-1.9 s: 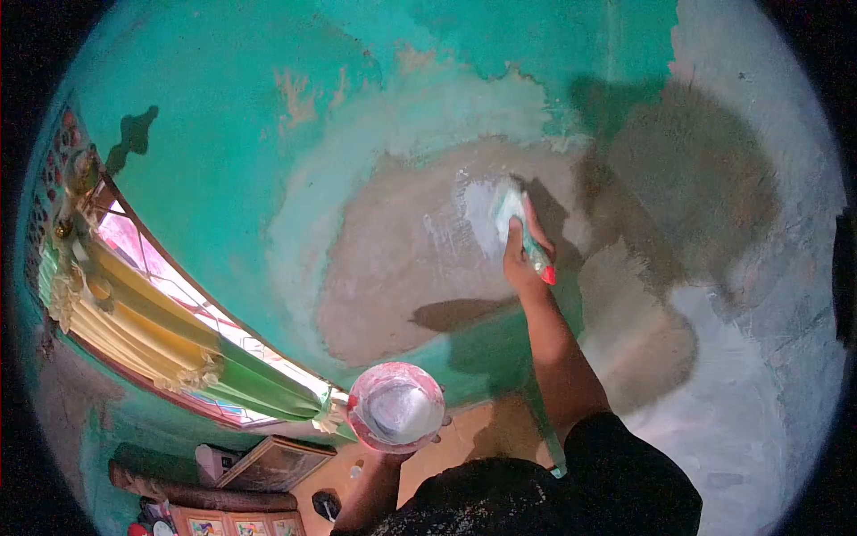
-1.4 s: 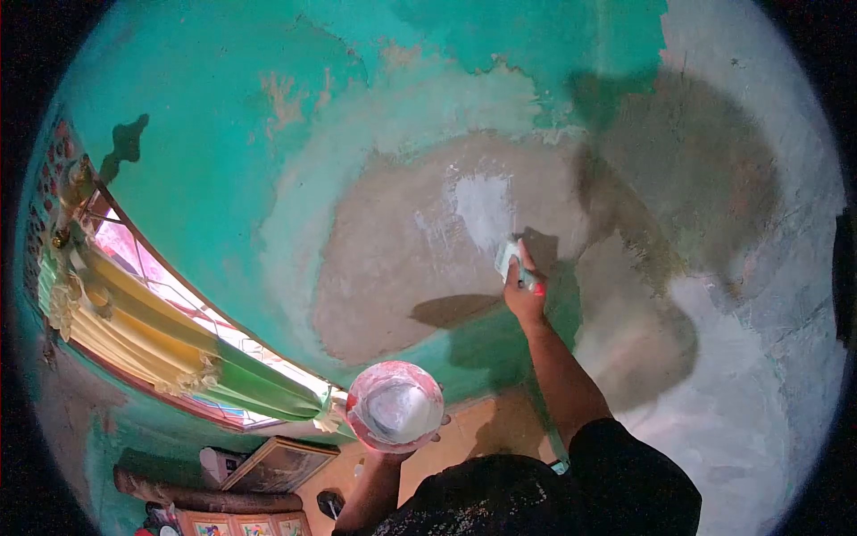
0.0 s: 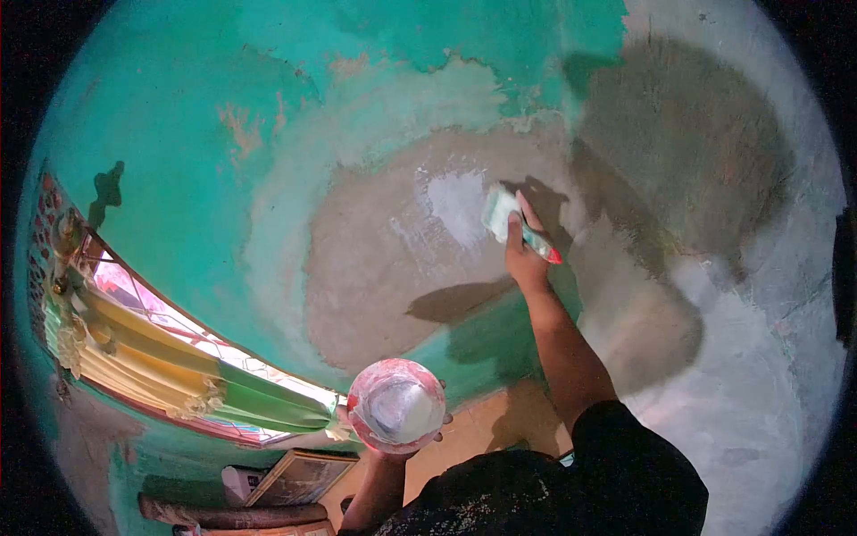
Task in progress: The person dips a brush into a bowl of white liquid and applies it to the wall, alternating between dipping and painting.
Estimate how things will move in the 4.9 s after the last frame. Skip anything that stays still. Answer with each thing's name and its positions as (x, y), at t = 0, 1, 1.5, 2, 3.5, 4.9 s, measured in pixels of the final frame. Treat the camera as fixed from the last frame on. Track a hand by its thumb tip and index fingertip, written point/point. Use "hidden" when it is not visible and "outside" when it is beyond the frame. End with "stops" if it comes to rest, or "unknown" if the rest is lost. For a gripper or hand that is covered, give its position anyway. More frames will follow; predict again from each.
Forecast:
green paintbrush with red tip: (516, 224) (425, 228) (530, 186) (479, 210) (505, 275) (475, 279)
right hand: (512, 218)/(517, 198) (416, 226)/(411, 197) (526, 169)/(538, 150) (471, 197)/(466, 186) (503, 267)/(513, 250) (471, 279)/(471, 261)

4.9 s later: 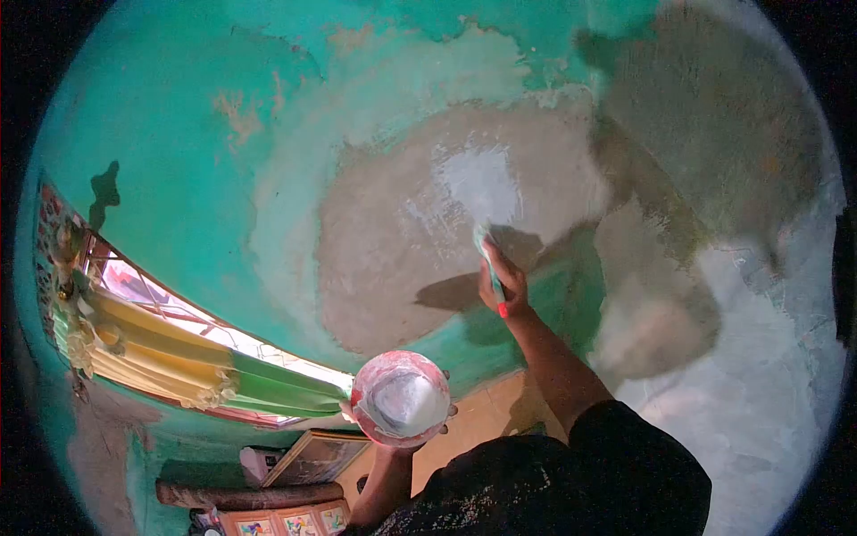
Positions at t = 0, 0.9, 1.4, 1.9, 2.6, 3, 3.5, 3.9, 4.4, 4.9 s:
green paintbrush with red tip: (490, 265) (459, 392) (407, 420) (432, 424) (428, 417) (466, 366) (494, 345) (434, 257) (471, 296) (437, 246)
paint-stained red bowl: (400, 398) (402, 399) (404, 401) (404, 408) (407, 414) (422, 403) (408, 408) (381, 411) (387, 406) (395, 404)
left hand: (339, 402)/(404, 364) (340, 390)/(414, 360) (347, 389)/(403, 368) (345, 395)/(400, 375) (345, 400)/(403, 377) (357, 394)/(418, 368) (349, 404)/(408, 376) (327, 412)/(381, 378) (339, 407)/(394, 378) (343, 405)/(393, 372)
right hand: (486, 265)/(486, 246) (461, 412)/(455, 397) (401, 436)/(394, 420) (420, 436)/(415, 419) (416, 434)/(411, 411) (477, 344)/(461, 341) (527, 327)/(497, 327) (428, 271)/(438, 222) (472, 304)/(464, 279) (445, 260)/(430, 234)

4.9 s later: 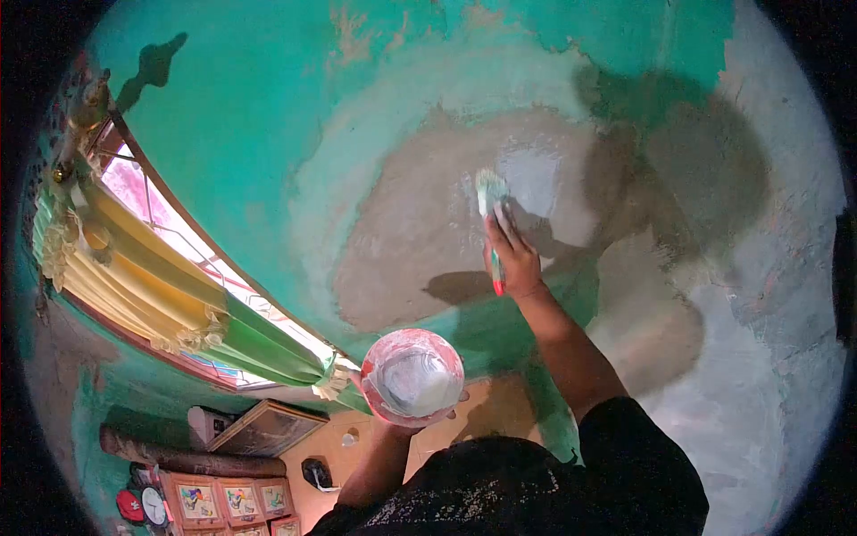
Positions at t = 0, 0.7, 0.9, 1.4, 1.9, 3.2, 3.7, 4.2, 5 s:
green paintbrush with red tip: (490, 225) (493, 221) (501, 247) (505, 226) (499, 208) (517, 233) (524, 237) (535, 268) (568, 229)
right hand: (491, 242)/(490, 212) (493, 230)/(495, 201) (495, 252)/(504, 223) (498, 240)/(508, 209) (496, 217)/(506, 187) (514, 244)/(523, 214) (517, 247)/(532, 218) (537, 268)/(546, 251) (562, 235)/(580, 213)

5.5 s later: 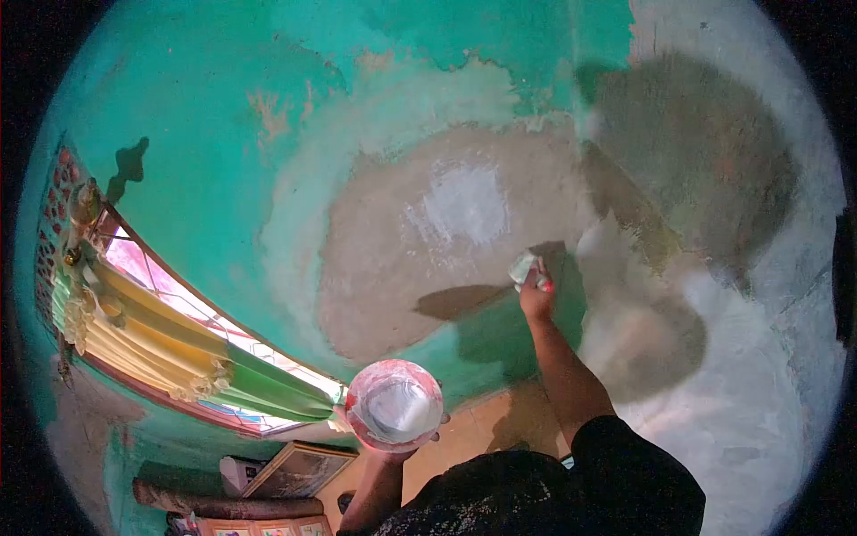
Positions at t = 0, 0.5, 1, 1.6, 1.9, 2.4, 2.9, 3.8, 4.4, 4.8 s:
green paintbrush with red tip: (532, 273) (509, 196) (520, 288) (476, 271) (525, 341) (522, 325) (396, 388) (420, 376) (415, 399) (404, 408)
paint-stained red bowl: (394, 406) (394, 404) (397, 401) (392, 404) (393, 402) (411, 391) (411, 400) (398, 401) stops
left hand: (333, 407)/(394, 372) (336, 404)/(395, 370) (335, 403)/(402, 368) (333, 404)/(395, 368) (336, 401)/(397, 367) (346, 382)/(418, 352) (347, 387)/(422, 361) (341, 395)/(397, 364) (336, 395)/(402, 364) (340, 396)/(405, 371)
right hand: (530, 269)/(538, 258) (507, 204)/(517, 173) (522, 282)/(528, 269) (475, 280)/(476, 258) (529, 336)/(528, 337) (528, 331)/(537, 298) (411, 402)/(397, 392) (415, 388)/(398, 366) (417, 405)/(398, 390) (413, 422)/(388, 413)

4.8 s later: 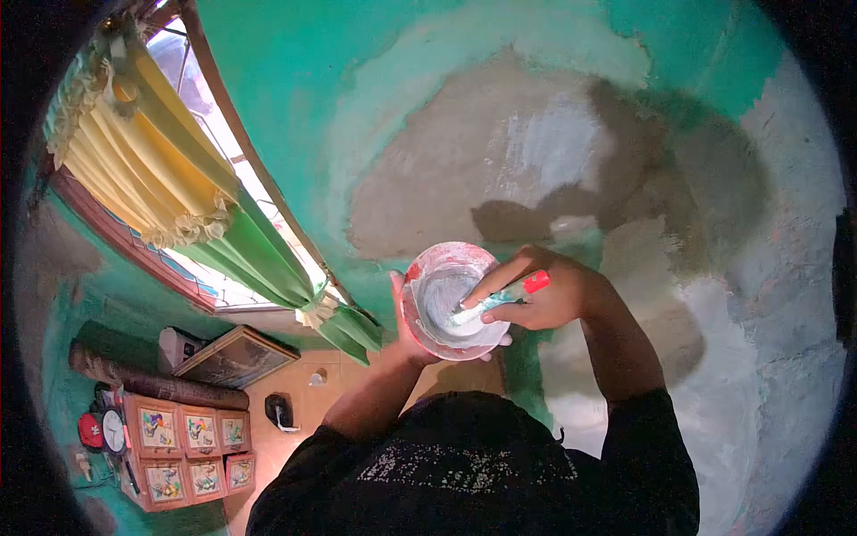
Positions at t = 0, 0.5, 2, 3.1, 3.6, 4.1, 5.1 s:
green paintbrush with red tip: (493, 301) (498, 303) (636, 144) (611, 132) (604, 119) (585, 141) (593, 155)
paint-stained red bowl: (457, 300) (458, 299) (424, 294) (411, 290) (424, 291) (435, 292) (467, 297)
left hand: (384, 274)/(479, 266) (385, 272)/(480, 267) (355, 280)/(434, 252) (345, 277)/(421, 253) (362, 274)/(435, 258) (365, 274)/(442, 255) (400, 267)/(484, 258)
right hand: (497, 320)/(472, 303) (502, 320)/(477, 306) (660, 139)/(657, 128) (613, 120)/(619, 114) (602, 105)/(606, 94) (583, 125)/(592, 112) (585, 139)/(591, 125)

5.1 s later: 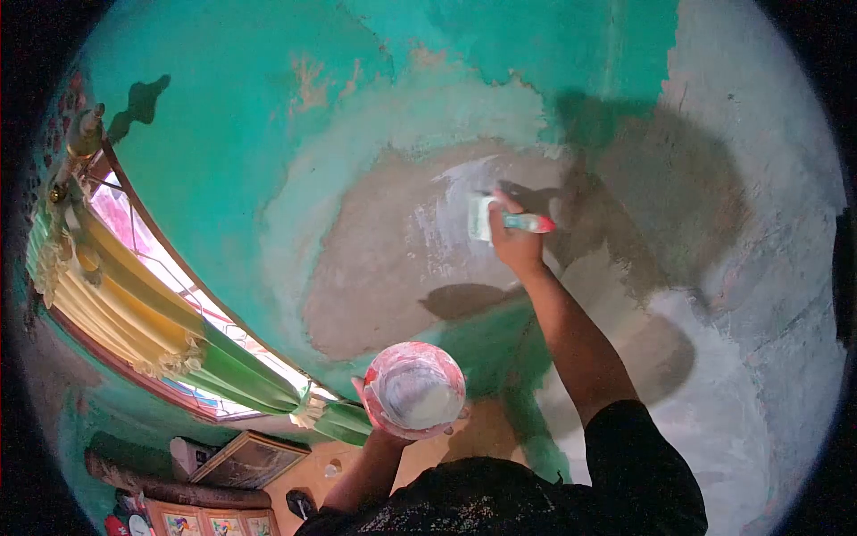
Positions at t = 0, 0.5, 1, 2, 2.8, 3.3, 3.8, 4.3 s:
green paintbrush with red tip: (503, 220) (518, 187) (506, 210) (521, 190) (522, 189) (501, 228) (495, 250) (476, 268)
paint-stained red bowl: (414, 390) (416, 388) (417, 386) (420, 387) (416, 393) (432, 391) (421, 391) (407, 389)
left hand: (350, 376)/(419, 353) (354, 377)/(414, 349) (355, 376)/(421, 352) (355, 385)/(419, 349) (354, 390)/(414, 357) (376, 387)/(428, 360) (360, 388)/(426, 358) (354, 385)/(419, 364)
right hand: (491, 208)/(495, 191) (498, 178)/(506, 157) (494, 197)/(501, 184) (509, 177)/(514, 165) (512, 177)/(515, 162) (486, 221)/(487, 207) (484, 240)/(488, 227) (464, 259)/(467, 246)

